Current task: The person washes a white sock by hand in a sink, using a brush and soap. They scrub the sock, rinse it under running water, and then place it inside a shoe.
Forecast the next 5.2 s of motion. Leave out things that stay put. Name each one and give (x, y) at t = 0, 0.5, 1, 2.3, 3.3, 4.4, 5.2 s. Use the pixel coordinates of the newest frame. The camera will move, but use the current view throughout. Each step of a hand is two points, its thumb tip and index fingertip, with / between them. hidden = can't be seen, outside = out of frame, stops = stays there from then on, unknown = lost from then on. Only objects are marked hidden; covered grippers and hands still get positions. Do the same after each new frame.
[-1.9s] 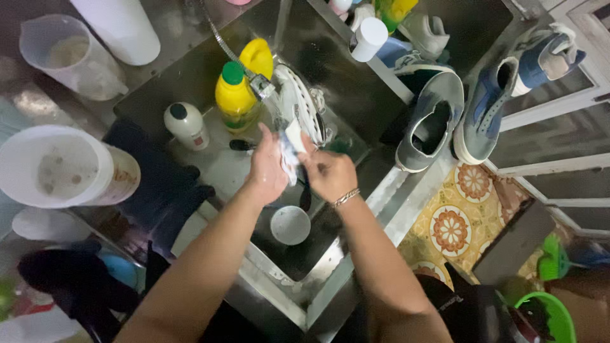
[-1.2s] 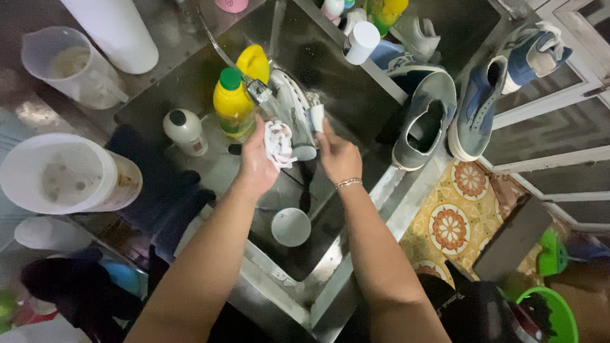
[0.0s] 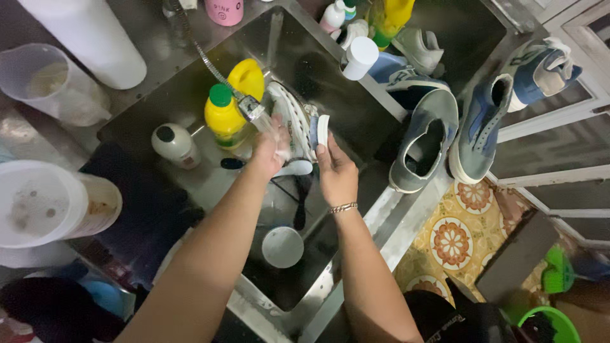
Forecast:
bunched white fabric (sock or laces): (281, 146) (282, 137) (283, 145) (283, 146) hidden hidden (280, 187)
white scrub brush with blue bristles: (321, 133) (328, 131) (326, 130) (323, 140) (100, 166) (107, 140) (283, 162)
left hand: (276, 114)/(283, 115) (268, 123)/(277, 119) (267, 120)/(278, 140) (259, 131)/(290, 118) (227, 132)/(248, 123) (234, 133)/(256, 133) (279, 156)/(282, 169)
right hand: (320, 148)/(328, 135) (327, 142)/(319, 156) (327, 142)/(320, 158) (291, 151)/(306, 155) (135, 198)/(115, 159) (147, 173)/(119, 125) (282, 178)/(287, 172)

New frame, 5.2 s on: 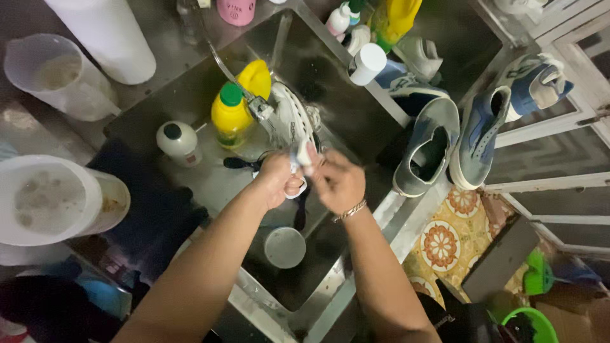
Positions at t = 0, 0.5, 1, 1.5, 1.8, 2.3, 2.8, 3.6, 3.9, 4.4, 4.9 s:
bunched white fabric (sock or laces): (295, 181) (291, 179) (296, 178) (289, 182) (288, 183) (282, 180) (284, 177) (276, 172) (280, 172) (271, 165) (279, 165)
white scrub brush with blue bristles: (305, 155) (298, 160) (313, 147) (297, 161) (293, 161) (287, 163) (297, 153) (288, 156) (293, 155) (285, 169) (298, 151)
left hand: (295, 151)/(299, 163) (296, 154)/(301, 163) (297, 154)/(301, 164) (291, 151)/(298, 160) (287, 151)/(294, 158) (277, 149)/(291, 155) (282, 149)/(293, 152) (274, 146)/(283, 149) stops
right hand: (304, 171)/(309, 165) (309, 171)/(307, 151) (312, 165)/(313, 145) (304, 172)/(300, 155) (301, 172)/(294, 161) (299, 178)/(295, 156) (300, 170)/(297, 152) (296, 172)/(292, 155) (297, 170)/(296, 151) (296, 176)/(293, 161) (300, 170)/(302, 168)

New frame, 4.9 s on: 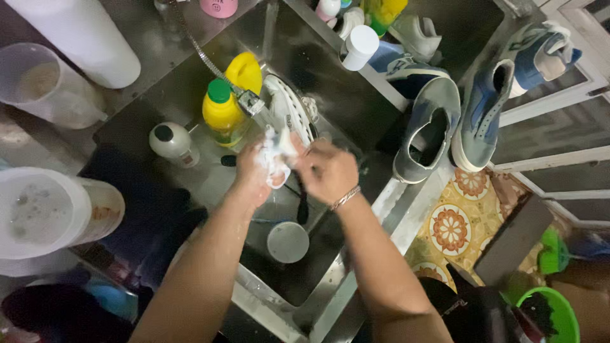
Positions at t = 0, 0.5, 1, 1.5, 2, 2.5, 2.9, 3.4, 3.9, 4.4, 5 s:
bunched white fabric (sock or laces): (272, 160) (268, 154) (285, 131) (289, 155) (287, 177) (285, 182) (286, 175) (284, 192) (284, 165) (288, 146) (305, 160)
white scrub brush with blue bristles: (287, 145) (287, 136) (322, 123) (313, 138) (295, 155) (296, 159) (303, 146) (282, 175) (303, 135) (282, 155) (260, 174)
left hand: (265, 137)/(275, 140) (261, 136)/(269, 138) (276, 132)/(288, 127) (289, 136)/(294, 145) (284, 143)/(292, 156) (281, 149)/(290, 160) (281, 148)/(287, 164) (279, 151)/(288, 160) (277, 146)/(283, 156) (261, 129)/(292, 126) (281, 139)/(307, 140)
right hand: (291, 164)/(293, 162) (294, 154)/(294, 136) (318, 138)/(323, 120) (325, 129)/(329, 140) (306, 141)/(312, 150) (303, 145)/(307, 150) (304, 134)/(313, 144) (301, 149)/(309, 153) (313, 124)/(320, 130) (278, 160)/(286, 130) (329, 120)/(317, 149)

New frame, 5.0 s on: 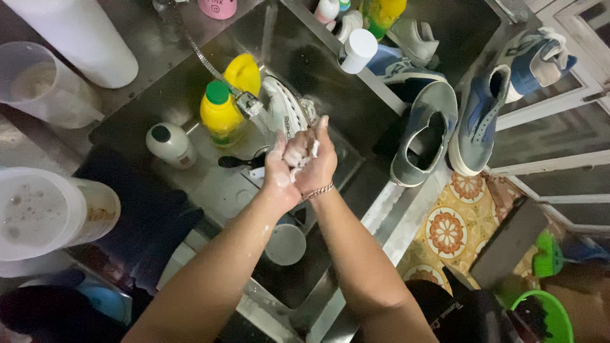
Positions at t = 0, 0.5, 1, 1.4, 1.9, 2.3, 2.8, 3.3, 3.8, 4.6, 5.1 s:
bunched white fabric (sock or laces): (304, 159) (295, 160) (286, 162) (189, 154) (85, 181) outside (287, 156) (291, 166) (295, 176) (298, 169) (277, 185)
left hand: (279, 138)/(305, 138) (288, 149)/(310, 142) (282, 143)/(308, 134) (289, 148)/(307, 134) (284, 135)/(297, 134) (279, 135)/(298, 135) (281, 144)/(310, 144) (293, 153)/(314, 153) (288, 157)/(309, 152) (284, 141)/(314, 139) (279, 148)/(315, 137)
right hand: (328, 119)/(317, 147) (287, 157)/(282, 124) (284, 155)/(287, 150) (182, 164)/(163, 138) (26, 233)/(43, 229) (8, 211)/outside (279, 165)/(289, 161) (287, 161)/(283, 131) (294, 162)/(289, 131) (292, 162)/(289, 134) (274, 177)/(272, 159)

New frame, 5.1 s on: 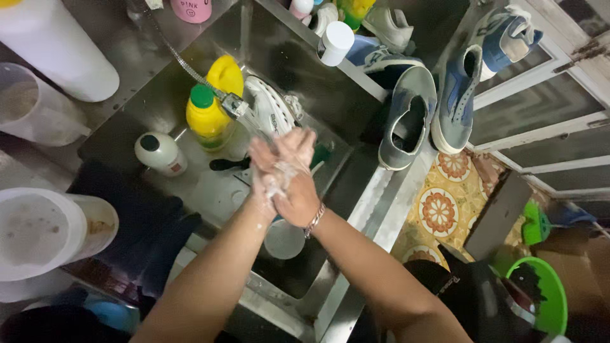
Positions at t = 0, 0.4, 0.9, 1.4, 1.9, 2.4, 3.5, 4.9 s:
bunched white fabric (sock or laces): (274, 181) (266, 181) (286, 141) (272, 144) (261, 146) (262, 137) (257, 143) (263, 148)
left hand: (272, 146)/(307, 132) (272, 145)/(298, 134) (261, 139)/(279, 129) (265, 107)/(268, 117) (268, 125)/(271, 136) (241, 135)/(261, 137) (232, 134)/(247, 119) (256, 125)/(264, 128)
right hand: (271, 174)/(267, 157) (266, 172)/(258, 143) (280, 142)/(278, 136) (278, 133)/(277, 145) (251, 139)/(254, 135) (273, 106)/(260, 124) (263, 118)/(254, 114) (380, 161)/(380, 150)

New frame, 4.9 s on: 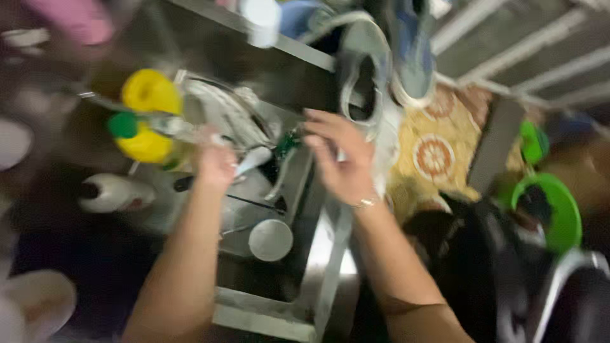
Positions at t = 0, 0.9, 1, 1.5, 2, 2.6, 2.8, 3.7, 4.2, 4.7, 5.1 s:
bunched white fabric (sock or laces): (222, 148) (233, 163) (230, 165) (240, 169) (241, 190) (243, 170) (244, 171) (243, 168) (244, 166) (244, 165) (243, 174)
black spray nozzle: hidden hidden hidden (419, 242) (283, 258) (273, 255) (273, 254) (275, 251) (284, 248) stops
left hand: (208, 126)/(218, 126) (193, 158)/(213, 152) (193, 159)/(216, 152) (216, 156)/(230, 146) (215, 157)/(228, 162) (230, 164)/(238, 155) (235, 161)/(242, 155) (225, 162)/(245, 159) (230, 159)/(243, 150) (233, 160)/(243, 149) (229, 152)/(238, 159)
right hand: (320, 141)/(318, 128) (342, 180)/(331, 177) (355, 174)/(340, 170) (441, 249)/(393, 252) (294, 271)/(288, 274) (282, 272)/(280, 268) (283, 271)/(282, 271) (287, 268)/(285, 271) (294, 263)/(287, 268) stops

